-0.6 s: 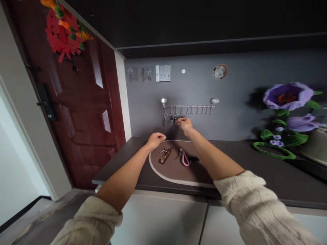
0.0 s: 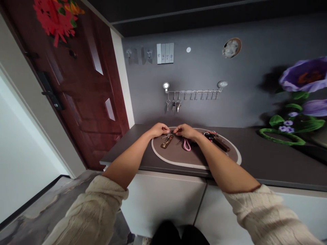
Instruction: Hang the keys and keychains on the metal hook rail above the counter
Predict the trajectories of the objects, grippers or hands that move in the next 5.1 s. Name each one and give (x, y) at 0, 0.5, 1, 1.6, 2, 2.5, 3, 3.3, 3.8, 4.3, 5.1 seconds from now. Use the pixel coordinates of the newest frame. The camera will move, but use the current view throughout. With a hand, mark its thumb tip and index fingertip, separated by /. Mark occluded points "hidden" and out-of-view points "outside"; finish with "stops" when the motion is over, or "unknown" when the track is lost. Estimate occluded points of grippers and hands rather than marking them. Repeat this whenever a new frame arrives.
keychain with brown leather strap: (167, 140) (167, 140) (168, 136) (168, 133) (167, 131) (170, 126) (175, 124) (181, 115) (184, 106) (184, 109) (183, 111)
left hand: (170, 132)/(171, 132) (169, 133)/(171, 133) (171, 129)/(172, 130) (174, 126)/(174, 127) (172, 124)/(172, 125) (171, 119)/(172, 119) (172, 119)/(173, 118) (173, 121)/(173, 122) (173, 123)/(174, 124) (173, 123)/(174, 124) (178, 128)/(178, 127)
right hand: (176, 135)/(174, 134) (176, 136)/(173, 135) (175, 130)/(175, 130) (174, 126)/(176, 123) (174, 123)/(176, 121) (175, 118)/(175, 119) (179, 114)/(180, 117) (185, 107)/(186, 109) (189, 99)/(187, 100) (189, 102)/(187, 103) (189, 115)/(188, 113)

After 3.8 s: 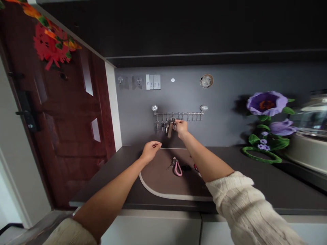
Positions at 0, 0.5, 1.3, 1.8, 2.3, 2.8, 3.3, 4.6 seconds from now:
keychain with pink loop: (177, 167) (177, 167) (177, 167) (177, 167) (175, 164) (177, 164) (177, 162) (187, 146)
left hand: (161, 144)/(162, 145) (161, 144)/(162, 146) (166, 149)/(167, 149) (171, 159)/(174, 156) (173, 156)/(174, 155) (173, 153)/(172, 150) (171, 151)/(171, 146) (173, 139)/(174, 141)
right hand: (175, 120)/(174, 121) (176, 123)/(174, 123) (176, 135)/(175, 134) (178, 156)/(177, 157) (178, 157)/(177, 158) (174, 153)/(174, 153) (173, 153)/(174, 152) (184, 135)/(184, 136)

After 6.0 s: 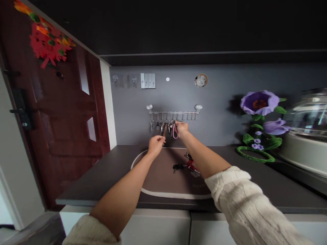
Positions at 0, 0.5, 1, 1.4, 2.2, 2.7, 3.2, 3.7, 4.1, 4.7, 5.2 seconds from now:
small black-headed keys: (178, 167) (178, 167) (178, 167) (178, 167) (178, 167) (175, 159) (174, 154) (175, 151) (177, 147) (181, 123) (177, 123)
left hand: (164, 138)/(166, 139) (166, 139)/(167, 141) (169, 142)/(170, 145) (173, 153)/(174, 151) (176, 163)/(176, 163) (173, 153)/(172, 154) (171, 147)/(171, 148) (174, 146)/(173, 146) (170, 141)/(170, 143) (170, 144)/(171, 147) (170, 144)/(171, 147)
right hand: (174, 121)/(174, 122) (175, 123)/(174, 123) (177, 129)/(177, 127) (177, 145)/(177, 143) (180, 158)/(177, 156) (177, 157)/(176, 156) (175, 149)/(174, 150) (175, 146)/(177, 148) (179, 142)/(179, 144) (183, 119)/(181, 120) (180, 120)/(178, 120)

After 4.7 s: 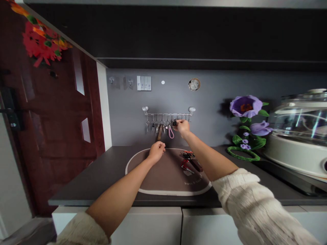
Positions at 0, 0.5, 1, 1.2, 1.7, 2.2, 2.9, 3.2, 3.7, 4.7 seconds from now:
keys with red strap: (185, 165) (185, 165) (185, 165) (185, 165) (185, 165) (185, 165) (183, 163) (180, 158) (178, 152) (182, 151)
left hand: (165, 145)/(165, 147) (165, 144)/(165, 148) (166, 145)/(166, 148) (165, 145)/(165, 148) (171, 140)/(172, 141) (183, 157)/(181, 158) (181, 157)/(180, 161) (177, 150)/(177, 151) (172, 145)/(172, 144) (179, 145)/(178, 146)
right hand: (177, 121)/(176, 121) (174, 121)/(173, 121) (175, 125)/(174, 125) (176, 126)/(176, 127) (184, 133)/(183, 135) (186, 152)/(185, 153) (186, 155)/(185, 156) (185, 155)/(184, 155) (183, 151)/(182, 150) (187, 143)/(185, 145)

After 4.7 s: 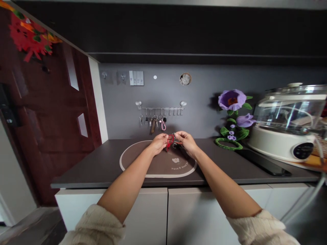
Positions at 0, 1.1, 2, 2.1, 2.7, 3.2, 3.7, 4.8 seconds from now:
keys with red strap: (170, 141) (170, 123) stops
left hand: (170, 136)/(168, 137) (161, 132)/(161, 133) (161, 133)/(162, 135) (161, 133)/(162, 135) (163, 135)/(164, 136) (166, 138)/(167, 139) (168, 142)/(169, 143) (169, 143)/(170, 143)
right hand: (176, 134)/(175, 136) (172, 115)/(173, 116) (172, 116)/(171, 116) (171, 116)/(170, 116) (174, 118)/(172, 119) (177, 131)/(177, 131) (176, 144)/(175, 143) (177, 145)/(175, 145)

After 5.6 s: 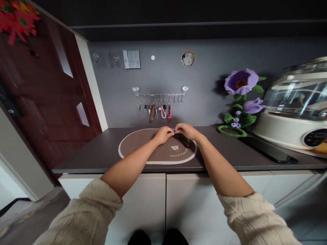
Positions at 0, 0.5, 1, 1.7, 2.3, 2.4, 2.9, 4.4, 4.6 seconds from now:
keyring with black fob and dark strap: (181, 138) (178, 135) (172, 129) (172, 125) (176, 111) stops
left hand: (174, 133)/(175, 134) (169, 125)/(171, 127) (168, 120)/(169, 121) (167, 117)/(168, 118) (164, 119)/(165, 121) (164, 120)/(166, 122) (163, 121)/(164, 122) (166, 125)/(168, 126) (167, 126)/(169, 127)
right hand: (177, 132)/(176, 132) (176, 128)/(175, 126) (173, 125)/(172, 123) (174, 119)/(174, 121) (177, 104)/(178, 107) (178, 102)/(178, 104) (178, 102)/(177, 103) (179, 117)/(179, 116) (180, 123)/(180, 122)

